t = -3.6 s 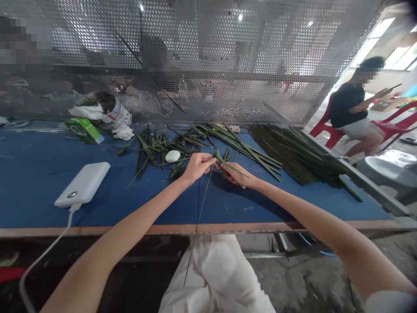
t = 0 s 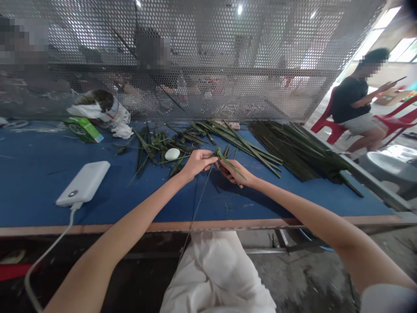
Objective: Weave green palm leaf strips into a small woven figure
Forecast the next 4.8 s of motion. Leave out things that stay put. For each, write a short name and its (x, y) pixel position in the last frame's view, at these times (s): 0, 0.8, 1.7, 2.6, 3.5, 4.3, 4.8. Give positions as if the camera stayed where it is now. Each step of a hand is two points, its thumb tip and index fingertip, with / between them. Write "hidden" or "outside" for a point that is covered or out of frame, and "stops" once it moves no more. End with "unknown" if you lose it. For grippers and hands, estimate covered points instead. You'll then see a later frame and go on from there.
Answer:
woven green palm leaf figure with long stem: (220, 156) (210, 148) (216, 156) (216, 156) (221, 156) (219, 162) (219, 161)
slim orange-brown craft knife: (231, 176) (230, 184) (224, 186) stops
left hand: (219, 159)/(219, 162) (210, 148)/(211, 154) (214, 155)/(207, 163) (214, 153)/(206, 164) (220, 159)/(218, 166) (220, 158)/(219, 164) (217, 155)/(216, 159)
right hand: (220, 160)/(222, 170) (216, 167)/(220, 180) (221, 157)/(220, 162) (221, 159)/(225, 169) (220, 160)/(224, 168) (221, 159)/(224, 164) (220, 157)/(226, 165)

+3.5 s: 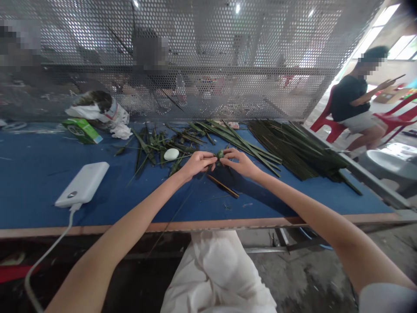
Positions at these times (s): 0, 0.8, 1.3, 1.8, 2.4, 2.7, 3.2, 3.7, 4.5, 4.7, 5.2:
left hand: (219, 159)/(217, 166) (219, 158)/(218, 164) (216, 155)/(215, 159) (211, 151)/(209, 154) (221, 157)/(219, 164) (218, 157)/(215, 159) (215, 153)/(212, 155) (218, 157)/(215, 158) (213, 153)/(208, 154) (211, 152)/(208, 153) (216, 156)/(215, 159)
right hand: (219, 160)/(223, 168) (219, 159)/(223, 164) (219, 157)/(225, 165) (221, 155)/(223, 161) (220, 154)/(220, 158) (219, 154)/(220, 160) (219, 158)/(220, 164) (217, 160)/(218, 161) (220, 157)/(219, 160) (221, 155)/(220, 158) (220, 158)/(221, 161)

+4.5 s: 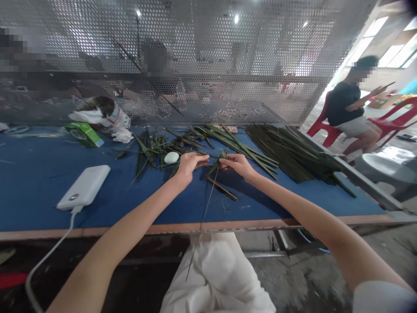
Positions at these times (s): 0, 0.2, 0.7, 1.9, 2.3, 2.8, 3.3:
left hand: (212, 156)/(207, 158) (210, 156)/(208, 157) (215, 160)/(214, 163) (219, 164)/(216, 170) (220, 164)/(217, 169) (213, 156)/(215, 155) (223, 166)/(223, 164)

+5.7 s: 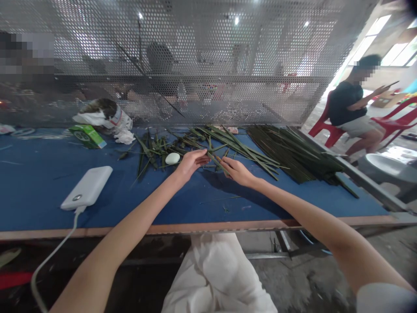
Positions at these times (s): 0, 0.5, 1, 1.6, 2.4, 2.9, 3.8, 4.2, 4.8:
woven green palm leaf figure with long stem: (210, 152) (211, 152) (213, 154) (214, 153) (215, 153) (207, 150) (215, 158) (214, 158) (219, 157)
slim orange-brown craft knife: (223, 166) (223, 165) (223, 164) (223, 163) (223, 162) (220, 163) (227, 174) stops
left hand: (208, 150)/(208, 154) (209, 150)/(209, 154) (212, 154)/(212, 153) (214, 155)/(212, 154) (214, 154)/(212, 154) (207, 150)/(206, 151) (213, 156)/(211, 159) (212, 153)/(210, 157) (219, 159)/(216, 158)
right hand: (220, 163)/(226, 169) (220, 163)/(225, 169) (220, 163)/(225, 170) (222, 163)/(224, 167) (221, 161)/(224, 167) (221, 165)/(225, 172) (217, 166)/(215, 169) (217, 163)/(223, 172) (219, 160)/(223, 169)

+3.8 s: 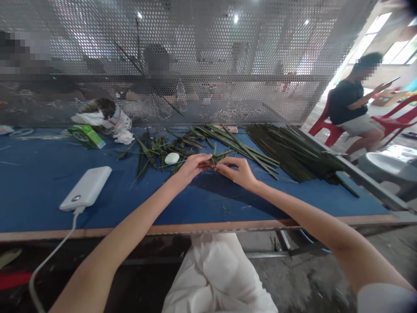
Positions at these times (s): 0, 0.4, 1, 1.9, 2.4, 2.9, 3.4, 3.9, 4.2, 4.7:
woven green palm leaf figure with long stem: (214, 157) (214, 157) (218, 156) (221, 157) (221, 157) (217, 155) (203, 145) (214, 155) (215, 155) (217, 165)
left hand: (213, 155)/(211, 158) (211, 153)/(209, 157) (218, 159)/(215, 158) (219, 160)/(218, 159) (218, 161)/(217, 162) (215, 157)/(213, 156) (202, 144)/(201, 150) (212, 152)/(210, 158) (207, 145)/(210, 157) (220, 160)/(220, 167)
right hand: (217, 166)/(215, 169) (217, 162)/(223, 172) (218, 160)/(223, 169) (227, 150)/(226, 153) (231, 146)/(230, 149) (233, 143)/(230, 141) (217, 166)/(216, 168) (226, 150)/(221, 153) (226, 150)/(223, 154) (221, 157)/(223, 167)

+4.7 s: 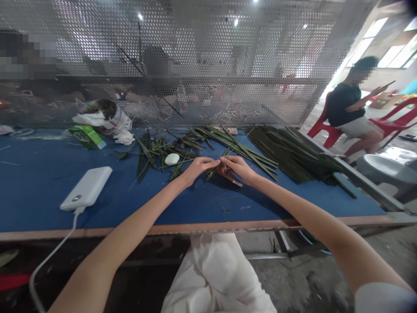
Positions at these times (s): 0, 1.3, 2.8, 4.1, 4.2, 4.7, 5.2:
right hand: (220, 159)/(223, 168) (220, 160)/(221, 167) (219, 171)/(214, 162) (223, 159)/(220, 158) (223, 160)/(218, 159) (224, 161)/(215, 158) (225, 153)/(221, 162)

